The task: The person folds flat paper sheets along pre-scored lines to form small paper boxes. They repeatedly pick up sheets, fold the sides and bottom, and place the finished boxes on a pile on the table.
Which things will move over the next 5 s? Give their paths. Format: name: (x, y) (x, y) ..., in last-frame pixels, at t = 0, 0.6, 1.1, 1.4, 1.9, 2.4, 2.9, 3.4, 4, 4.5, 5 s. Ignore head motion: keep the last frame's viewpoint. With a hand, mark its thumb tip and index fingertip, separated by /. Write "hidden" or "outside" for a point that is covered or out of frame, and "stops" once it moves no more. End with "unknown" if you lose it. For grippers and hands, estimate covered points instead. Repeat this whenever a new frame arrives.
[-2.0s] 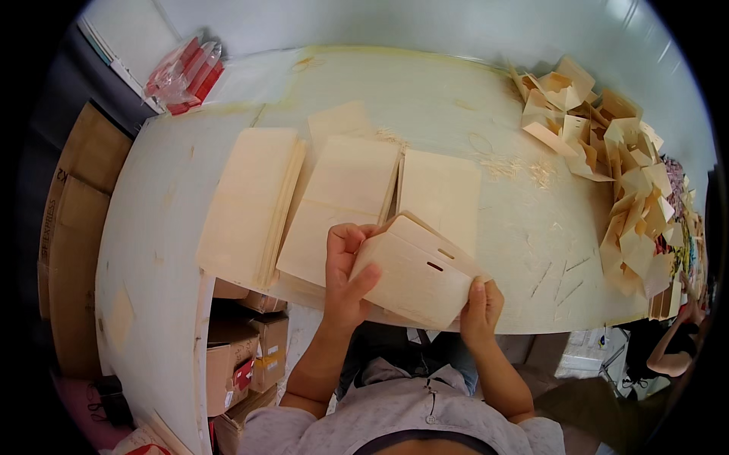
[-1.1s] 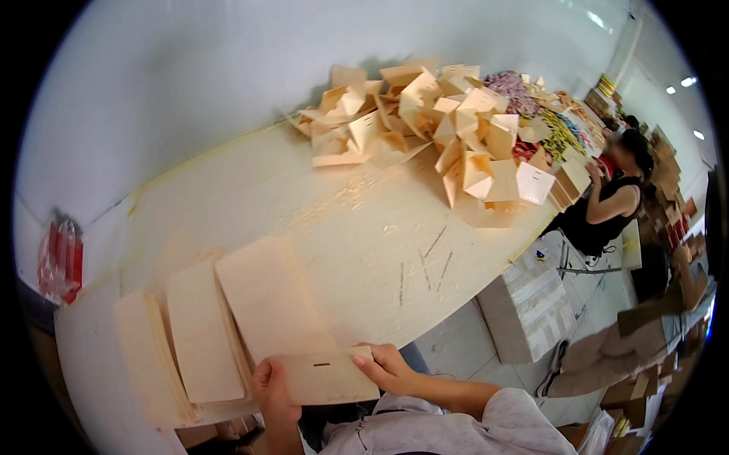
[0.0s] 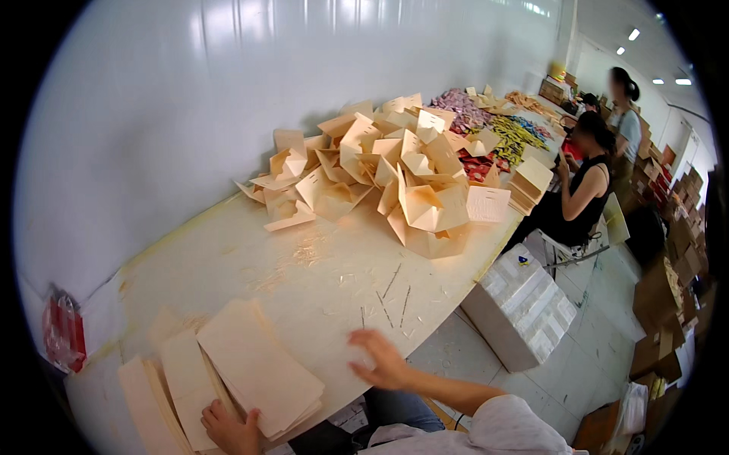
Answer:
cream paper box sheet: (257, 364) (258, 362) (237, 345) (226, 353) (228, 358) (223, 363) (225, 362) (230, 359) (242, 356) (242, 352) (305, 387)
left hand: (253, 411)/(220, 403) (268, 408)/(233, 392) (284, 400)/(287, 388) (287, 399)/(277, 377) (281, 398)/(272, 378) (270, 390)/(266, 373) (282, 395)/(275, 381) (284, 394)/(273, 378) (286, 396)/(272, 382) (288, 394)/(278, 381) (264, 395)/(267, 372)
right hand: (351, 365)/(350, 342) (300, 384)/(308, 356) (305, 345)/(309, 341) (301, 365)/(294, 344) (302, 397)/(294, 375) (306, 380)/(301, 367) (309, 366)/(311, 362) (305, 384)/(303, 378) (318, 396)/(312, 393) (338, 357)/(331, 347) (338, 373)/(317, 342)

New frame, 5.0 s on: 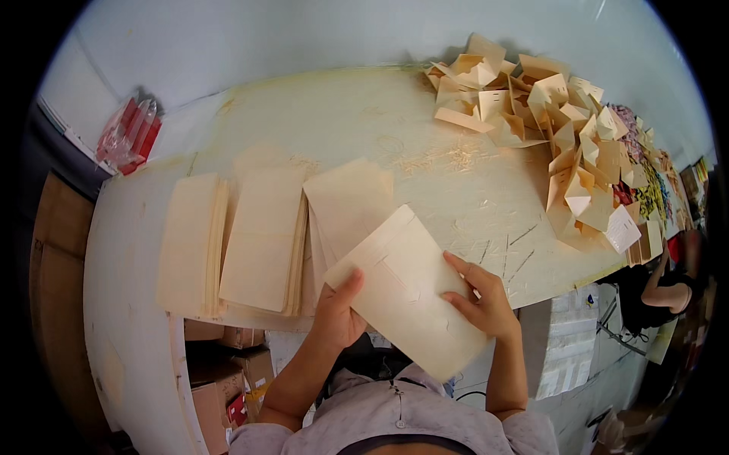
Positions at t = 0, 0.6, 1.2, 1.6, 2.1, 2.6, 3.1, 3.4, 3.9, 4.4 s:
cream paper box sheet: (412, 291) (426, 312) (415, 320) (411, 321) (415, 313) (415, 297) (380, 260) (379, 261) (377, 274) (383, 256)
left hand: (362, 278)/(373, 254) (393, 288)/(401, 276) (392, 291)/(403, 279) (393, 291)/(403, 279) (388, 282)/(398, 269) (370, 273)/(376, 255) (392, 298)/(400, 282) (389, 302)/(392, 290) (374, 285)/(375, 277) (378, 289)/(379, 272)
right hand: (445, 293)/(451, 251) (400, 287)/(409, 265) (401, 285)/(416, 271) (403, 284)/(420, 270) (409, 278)/(414, 267) (473, 232)/(478, 205) (415, 288)/(431, 237) (419, 297)/(434, 243) (438, 281)/(444, 249) (389, 311)/(409, 262)

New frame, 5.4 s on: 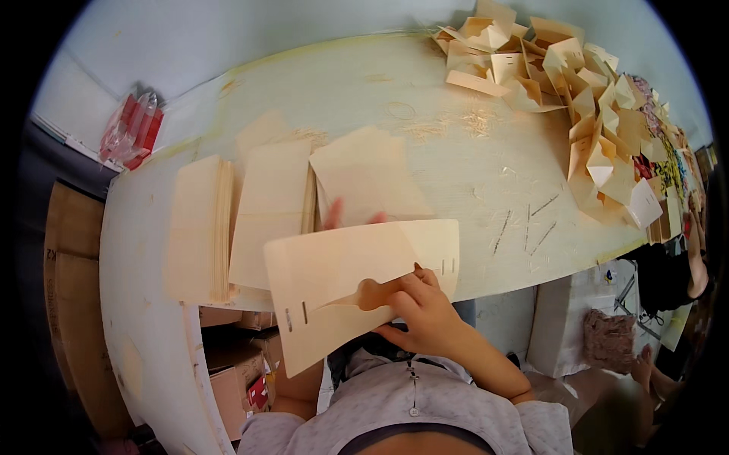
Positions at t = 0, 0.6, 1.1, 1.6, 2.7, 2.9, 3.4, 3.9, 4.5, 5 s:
cream paper box sheet: (364, 284) (355, 289) (369, 270) (371, 271) (339, 292) (344, 295) (341, 290) (351, 275) (341, 280) (346, 283)
left hand: (291, 260)/(348, 212) (306, 277)/(345, 237) (318, 285)/(337, 239) (311, 265)/(345, 237) (293, 263)/(334, 235) (300, 268)/(345, 234) (310, 297)/(350, 237) (303, 324)/(330, 235) (290, 311)/(298, 256) (303, 323)/(304, 251)
right hand: (382, 326)/(390, 307) (363, 335)/(346, 301) (361, 323)/(348, 297) (357, 331)/(354, 297) (360, 360)/(356, 325) (357, 358)/(362, 328) (343, 335)/(346, 322) (342, 338)/(337, 317) (343, 353)/(328, 337) (377, 273)/(375, 189)

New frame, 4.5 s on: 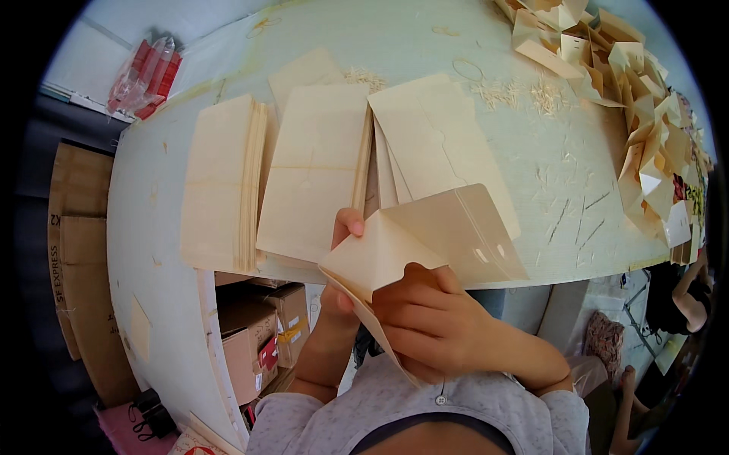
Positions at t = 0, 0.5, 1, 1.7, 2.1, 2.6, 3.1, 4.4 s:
cream paper box sheet: (408, 259) (407, 261) (403, 268) (377, 249) (389, 268) (428, 239) (448, 254) (594, 115)
left hand: (351, 301)/(356, 226) (372, 320)/(366, 222) (384, 314)/(375, 216) (313, 239)/(326, 192) (301, 264)/(319, 201) (365, 238)/(380, 185) (424, 224)/(426, 210) (382, 231)/(378, 199)
right hand: (400, 344)/(388, 328) (447, 254)/(481, 160) (437, 251)/(451, 161) (429, 318)/(472, 274) (437, 298)/(459, 297) (473, 267)/(483, 230) (500, 253)/(498, 239) (613, 169)/(644, 166)

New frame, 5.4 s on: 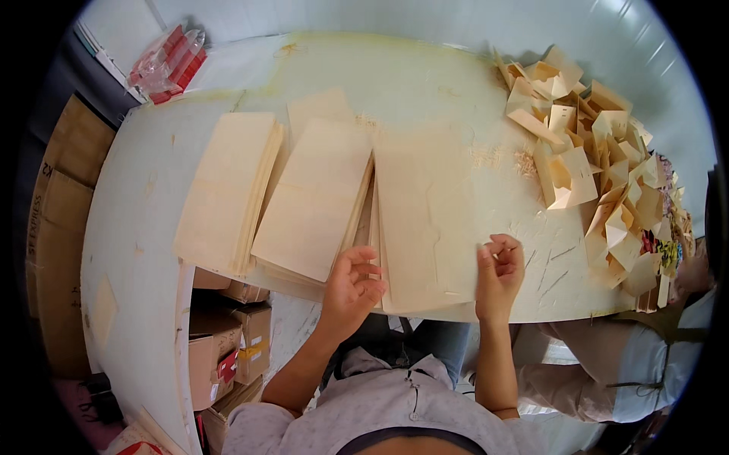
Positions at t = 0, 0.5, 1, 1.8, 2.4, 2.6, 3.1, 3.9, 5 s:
cream paper box sheet: (426, 222) (379, 198) (388, 190) (448, 276) (461, 283) (461, 285) (463, 287) (462, 290) (468, 284)
left hand: (382, 284)/(373, 250) (400, 275)/(403, 252) (410, 277)/(416, 265) (398, 266)/(408, 242) (409, 282)/(417, 270) (411, 285)/(417, 269) (416, 283)/(424, 264) (424, 300)/(415, 274) (420, 291)/(422, 266)
right hand: (478, 249)/(489, 239) (445, 274)/(451, 260) (441, 276)/(444, 268) (471, 273)/(487, 239) (427, 286)/(446, 255) (428, 286)/(446, 257) (430, 282)/(447, 259) (424, 282)/(444, 261) (432, 277)/(439, 261)

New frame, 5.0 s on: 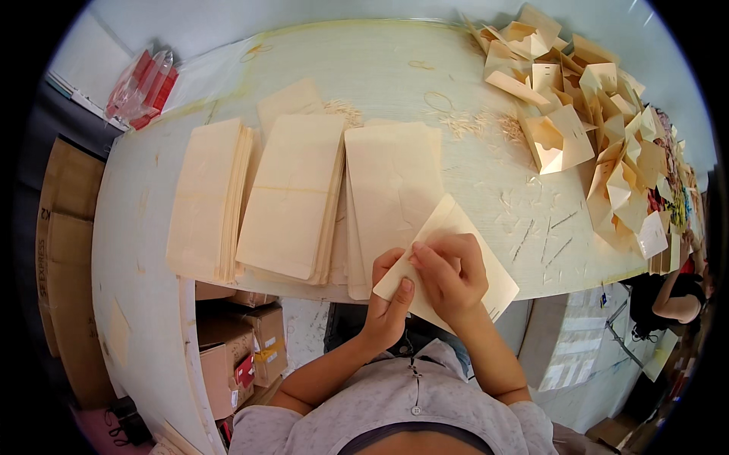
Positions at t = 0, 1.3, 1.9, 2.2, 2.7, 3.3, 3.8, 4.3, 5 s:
cream paper box sheet: (447, 270) (414, 245) (395, 239) (407, 235) (409, 238) (410, 248) (435, 247) (372, 274) (388, 262)
left hand: (404, 279)/(407, 252) (344, 234)/(356, 212) (413, 286)/(419, 274) (418, 278)/(420, 266) (404, 274)/(410, 262) (375, 279)/(389, 274) (374, 281)/(373, 248) (327, 228)/(379, 207) (352, 244)/(384, 212)
right hand: (415, 263)/(418, 246) (494, 251)/(499, 227) (436, 278)/(467, 230) (456, 261)/(471, 233) (400, 300)/(436, 245) (398, 296)/(438, 261) (396, 286)/(424, 271) (375, 312)/(388, 301) (373, 325)/(370, 278)

